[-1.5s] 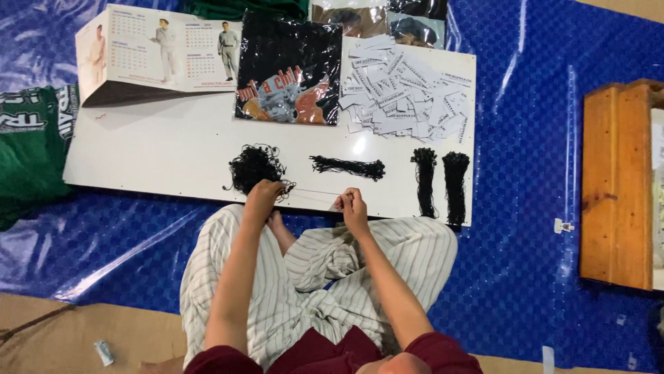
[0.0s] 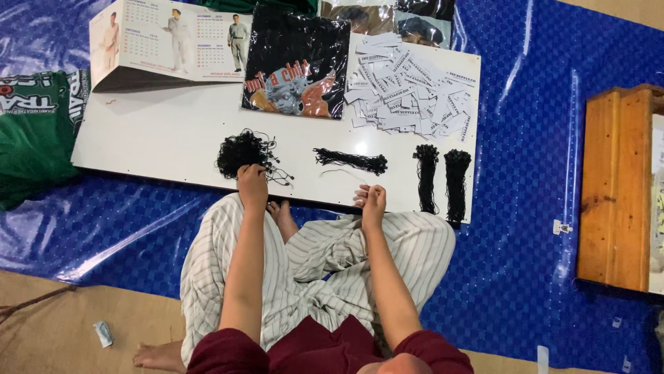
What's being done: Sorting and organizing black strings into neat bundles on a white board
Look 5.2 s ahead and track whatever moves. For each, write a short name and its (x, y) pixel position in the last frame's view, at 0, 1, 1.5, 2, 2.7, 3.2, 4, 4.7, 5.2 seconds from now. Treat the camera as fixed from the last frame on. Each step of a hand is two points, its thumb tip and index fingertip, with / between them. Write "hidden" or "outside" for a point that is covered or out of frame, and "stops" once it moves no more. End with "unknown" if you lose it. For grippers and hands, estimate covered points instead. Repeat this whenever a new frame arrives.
tangled pile of black strings: (246, 155) (245, 154) (245, 154) (245, 154) (243, 151) (259, 161) (274, 165) (256, 160) (256, 160)
single black string: (343, 172) (351, 176) (355, 162) hidden hidden hidden hidden hidden hidden
single black string: hidden hidden hidden hidden hidden (299, 176) (319, 181) (324, 195) (353, 177)
left hand: (263, 172)/(262, 168) (323, 175)/(322, 173) (322, 162)/(323, 157) (299, 152)/(299, 149) (272, 157)/(268, 155) (314, 184)/(316, 178) (294, 176)/(295, 174) (331, 206)/(335, 193) (322, 177)/(324, 174)
right hand: (374, 187)/(372, 187) (381, 176)/(382, 178) (387, 166)/(388, 168) (385, 166)/(388, 164) (385, 172)/(384, 167) (341, 189)/(342, 179) (343, 179)/(343, 181) (336, 192)/(334, 193) (387, 178)/(384, 178)

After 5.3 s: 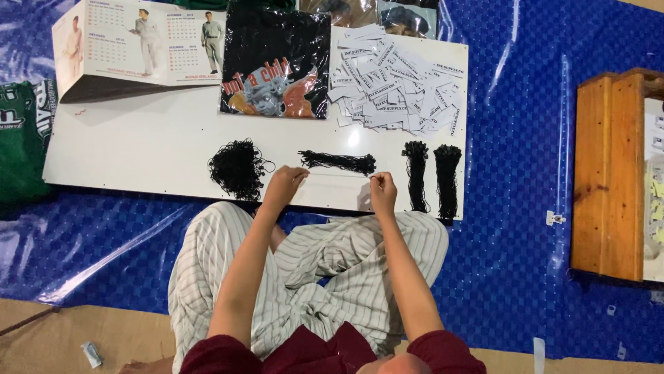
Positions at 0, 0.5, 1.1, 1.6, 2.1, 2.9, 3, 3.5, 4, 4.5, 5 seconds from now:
tangled pile of black strings: (238, 168) (238, 168) (238, 168) (238, 168) (238, 168) (227, 161) (220, 157) (215, 153) stops
single black string: hidden hidden hidden hidden (271, 193) (310, 190) (322, 190) (325, 189) (332, 171) (337, 158) hidden
left hand: (308, 175)/(308, 173) (311, 163)/(305, 160) (319, 177)/(317, 172) (287, 172)/(287, 167) (277, 209)/(273, 198) (260, 178)/(258, 175) (249, 171)/(248, 170) (296, 189)/(292, 187) (298, 171)/(295, 169) (305, 158)/(300, 155) (257, 177)/(248, 169)
right hand: (375, 180)/(374, 180) (373, 171)/(376, 171) (369, 181)/(364, 182) (362, 187)/(357, 180) (278, 198)/(277, 194) (342, 193)/(348, 196) (350, 193)/(356, 194) (353, 194)/(356, 192) (366, 171)/(367, 170) (372, 161)/(374, 159) (374, 168)/(373, 163)

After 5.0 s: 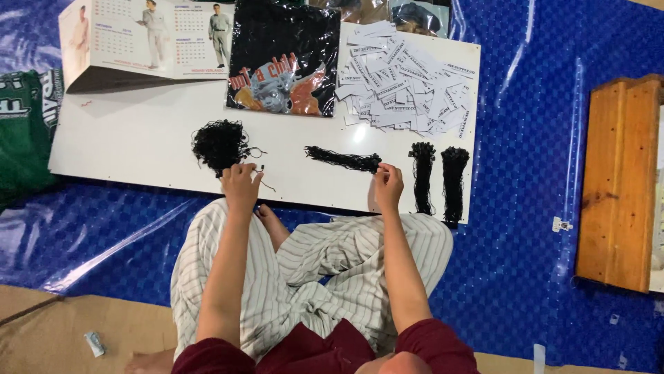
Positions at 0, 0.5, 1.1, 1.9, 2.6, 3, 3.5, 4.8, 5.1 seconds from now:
tangled pile of black strings: (220, 145) (220, 145) (220, 145) (220, 145) (220, 145) (245, 156) stops
single black string: hidden (281, 186) (322, 191) (341, 161) hidden hidden hidden hidden hidden
single black string: hidden hidden hidden hidden hidden hidden hidden (292, 189) (322, 190)
left hand: (261, 176)/(252, 167) (315, 195)/(315, 192) (312, 192)/(310, 189) (310, 161)/(308, 158) (262, 162)/(248, 147) (249, 164)/(246, 160) (238, 166)/(224, 162) (327, 203)/(328, 199) (316, 192)/(318, 188)
right hand: (380, 170)/(379, 165) (351, 187)/(351, 181) (348, 192)/(349, 190) (373, 165)/(378, 165) (382, 165)/(381, 167) (379, 170)/(379, 173) (378, 176)/(378, 178) (328, 203)/(329, 197) (348, 192)/(347, 190)

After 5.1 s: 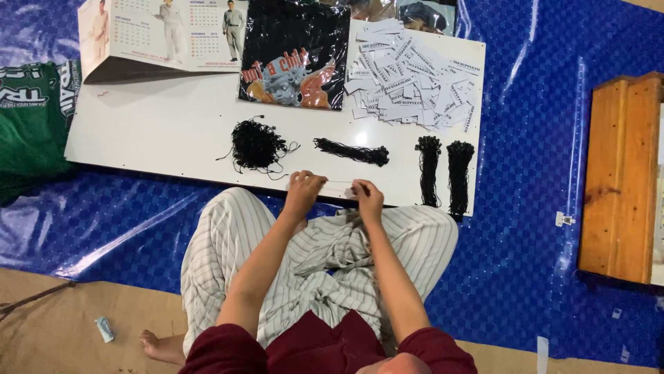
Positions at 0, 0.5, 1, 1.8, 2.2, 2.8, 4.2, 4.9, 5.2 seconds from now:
single black string: (330, 181) (349, 158) (354, 149) hidden hidden hidden hidden hidden hidden
single black string: hidden hidden hidden hidden (290, 147) (302, 163) (351, 152) hidden hidden
left hand: (324, 182)/(326, 179) (317, 155)/(314, 153) (325, 145)/(320, 142) (286, 153)/(277, 144) (286, 155)/(282, 153) (328, 187)/(328, 182) (318, 148)/(318, 146) (286, 144)/(279, 137) (282, 150)/(278, 146)
right hand: (355, 182)/(354, 181) (383, 161)/(384, 161) (383, 152)/(386, 153) (385, 159)/(389, 158) (381, 163)/(385, 162) (344, 183)/(348, 175) (383, 154)/(385, 154) (388, 155)/(390, 154) (388, 158)/(390, 156)

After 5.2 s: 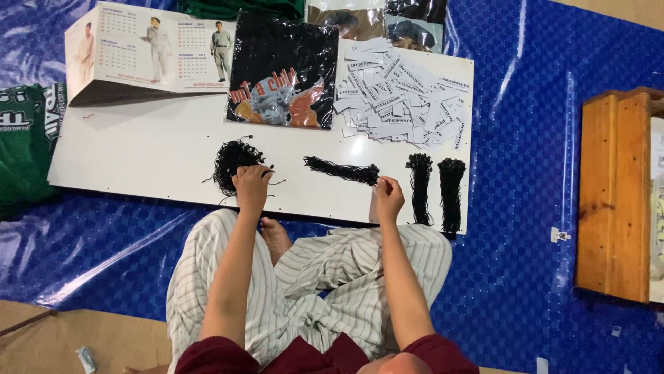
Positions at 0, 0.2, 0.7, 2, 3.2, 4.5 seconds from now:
tangled pile of black strings: (239, 165) (239, 165) (239, 165) (247, 176) (221, 164) (221, 163)
single black string: (269, 168) (268, 172) (289, 198) (313, 206) (353, 205) (348, 181)
left hand: (271, 174)/(268, 170) (269, 170)/(267, 172) (325, 216)/(324, 213) (291, 198)/(286, 194) (244, 175)/(242, 171) (312, 177)/(315, 175)
right hand: (379, 180)/(381, 178) (381, 184)/(383, 182) (325, 213)/(325, 209) (334, 212)/(335, 211) (359, 212)/(358, 212) (382, 185)/(385, 184)

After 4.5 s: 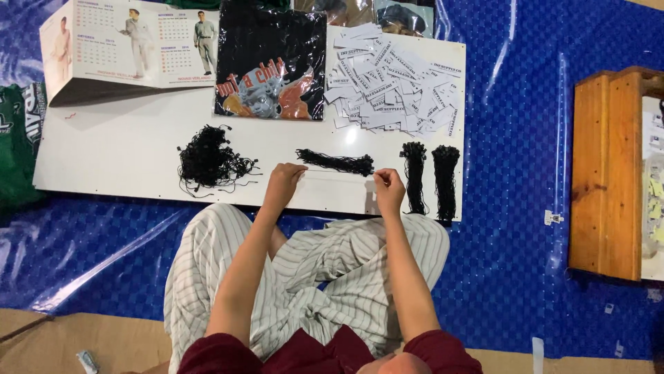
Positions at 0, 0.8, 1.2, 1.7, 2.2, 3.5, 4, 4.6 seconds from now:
single black string: hidden hidden (260, 164) (295, 199) (331, 185) hidden hidden hidden
left hand: (304, 171)/(307, 168) (269, 157)/(263, 151) (263, 164)/(257, 162) (323, 206)/(324, 202) (298, 184)/(299, 181) (312, 163)/(315, 160) (308, 168)/(312, 165) (258, 169)/(245, 156)
right hand: (375, 176)/(378, 175) (374, 167)/(377, 166) (376, 174)/(377, 172) (325, 203)/(325, 198) (365, 187)/(365, 185) (354, 170)/(352, 159) (355, 172)/(353, 162) (356, 173)/(354, 155)

